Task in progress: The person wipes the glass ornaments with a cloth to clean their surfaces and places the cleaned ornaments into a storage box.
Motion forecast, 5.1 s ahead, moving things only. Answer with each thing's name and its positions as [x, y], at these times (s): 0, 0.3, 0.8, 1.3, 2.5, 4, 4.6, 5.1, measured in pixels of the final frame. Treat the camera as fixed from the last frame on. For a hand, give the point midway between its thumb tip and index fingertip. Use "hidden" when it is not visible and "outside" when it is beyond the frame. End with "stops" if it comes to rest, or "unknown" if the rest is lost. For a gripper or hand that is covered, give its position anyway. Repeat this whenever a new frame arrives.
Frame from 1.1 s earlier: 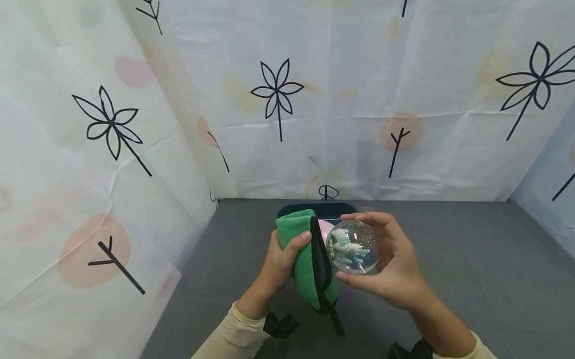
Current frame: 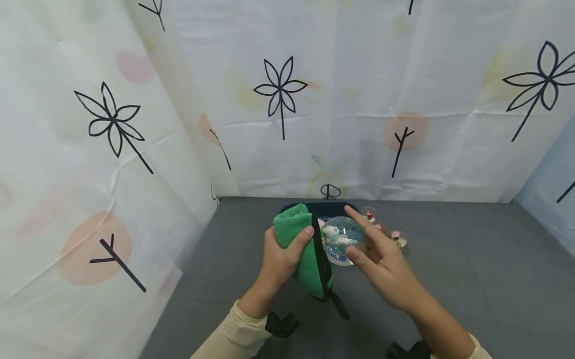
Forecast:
green cloth with black trim: [307, 253] [309, 253] [309, 253] [305, 250] [301, 240] [308, 247] stops
large snow globe with pale pink base: [340, 238] [341, 240] [340, 249] [339, 258] [336, 240] [342, 252] [339, 234] [340, 235]
left hand: [310, 229] [311, 229] [312, 232] [314, 228] [303, 219] [316, 227] [310, 225] [311, 222]
right hand: [346, 231] [346, 233] [341, 249] [339, 268] [341, 235] [350, 255] [351, 229] [346, 234]

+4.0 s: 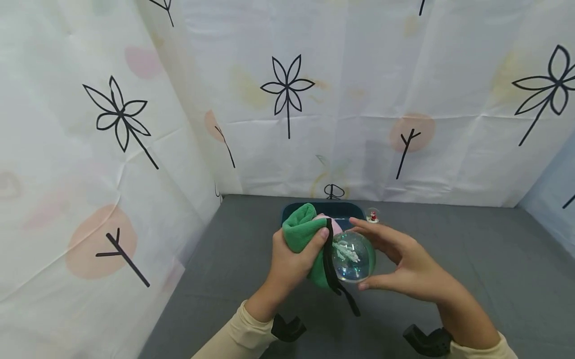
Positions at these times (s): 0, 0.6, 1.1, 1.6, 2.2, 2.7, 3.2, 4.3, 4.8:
large snow globe with pale pink base: [348, 252] [345, 233] [346, 235] [347, 240] [347, 240] [344, 231] [346, 233] [347, 234] [349, 240]
right hand: [356, 256] [358, 229] [353, 234] [353, 247] [362, 246] [362, 232] [357, 232] [355, 240] [358, 251]

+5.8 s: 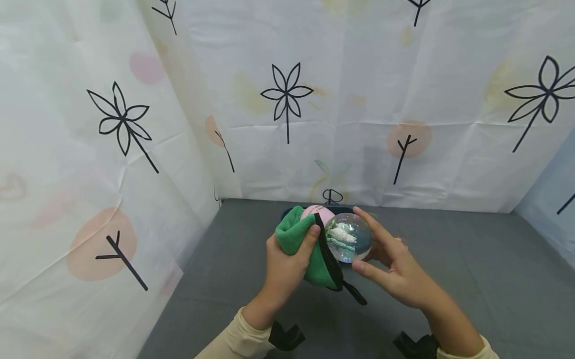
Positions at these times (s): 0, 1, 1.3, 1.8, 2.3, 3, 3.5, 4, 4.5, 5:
green cloth with black trim: [310, 249] [317, 254] [318, 255] [312, 253] [316, 253] [316, 254] [315, 255] [305, 247] [295, 241] [289, 239]
large snow globe with pale pink base: [341, 234] [351, 244] [353, 245] [345, 234] [349, 234] [351, 239] [360, 241] [379, 224] [374, 221] [353, 218]
left hand: [315, 227] [325, 234] [325, 236] [318, 232] [321, 231] [322, 231] [320, 232] [304, 227] [295, 221] [290, 216]
right hand: [354, 239] [354, 259] [359, 254] [358, 241] [354, 236] [352, 251] [358, 253] [378, 230] [373, 217] [348, 210]

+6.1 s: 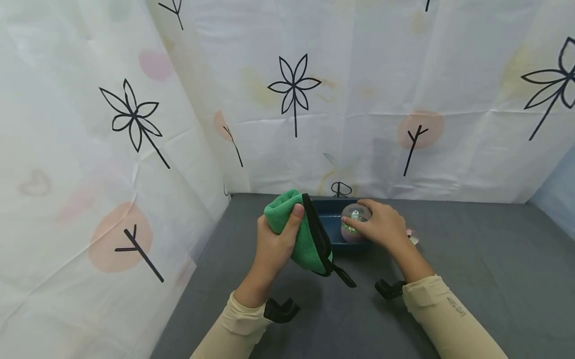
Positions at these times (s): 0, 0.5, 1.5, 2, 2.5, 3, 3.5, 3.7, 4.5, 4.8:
green cloth with black trim: [301, 234] [302, 234] [305, 237] [306, 237] [307, 238] [308, 239] [309, 239] [310, 240] [324, 251] [328, 256]
small snow globe with bright pink base: [411, 237] [411, 237] [411, 237] [410, 238] [410, 238] [411, 232] [400, 223] [391, 224] [359, 224] [361, 226]
left hand: [302, 209] [303, 208] [306, 209] [306, 210] [308, 212] [308, 210] [309, 212] [312, 213] [333, 229] [340, 232]
right hand: [350, 210] [363, 207] [402, 234] [405, 243] [405, 246] [405, 237] [400, 227] [389, 230] [355, 229] [354, 232]

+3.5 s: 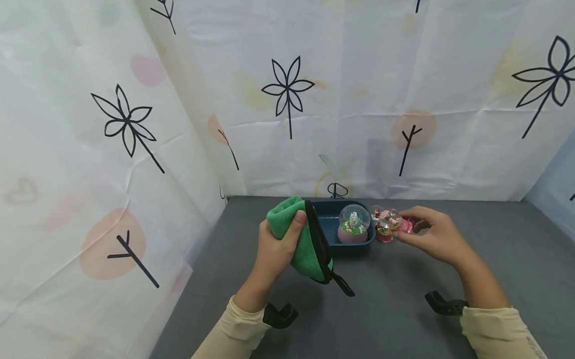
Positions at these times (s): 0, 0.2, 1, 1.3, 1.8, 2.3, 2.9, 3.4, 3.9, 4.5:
green cloth with black trim: [304, 241] [305, 242] [319, 252] [323, 257] [324, 260] [323, 261] [321, 263] [314, 260] stops
small snow globe with bright pink base: [394, 223] [385, 224] [350, 225] [351, 228] [347, 232] [347, 233] [343, 236] [337, 233] stops
left hand: [304, 214] [307, 214] [327, 231] [335, 233] [336, 241] [336, 243] [334, 246] [329, 240] stops
right hand: [396, 228] [385, 231] [350, 230] [349, 234] [345, 235] [347, 239] [346, 243] [350, 231] [350, 229] [347, 233]

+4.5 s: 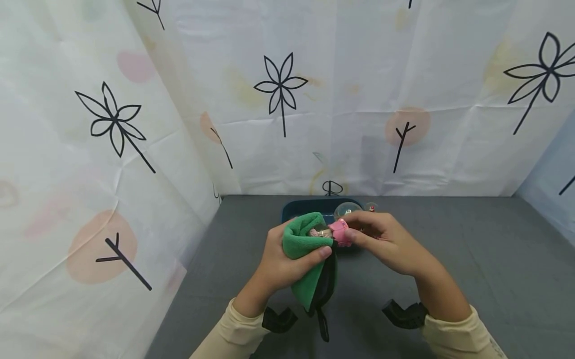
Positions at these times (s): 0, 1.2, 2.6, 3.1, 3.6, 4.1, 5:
right hand: [342, 232] [339, 243] [341, 237] [338, 239] [338, 239] [338, 246] [334, 245]

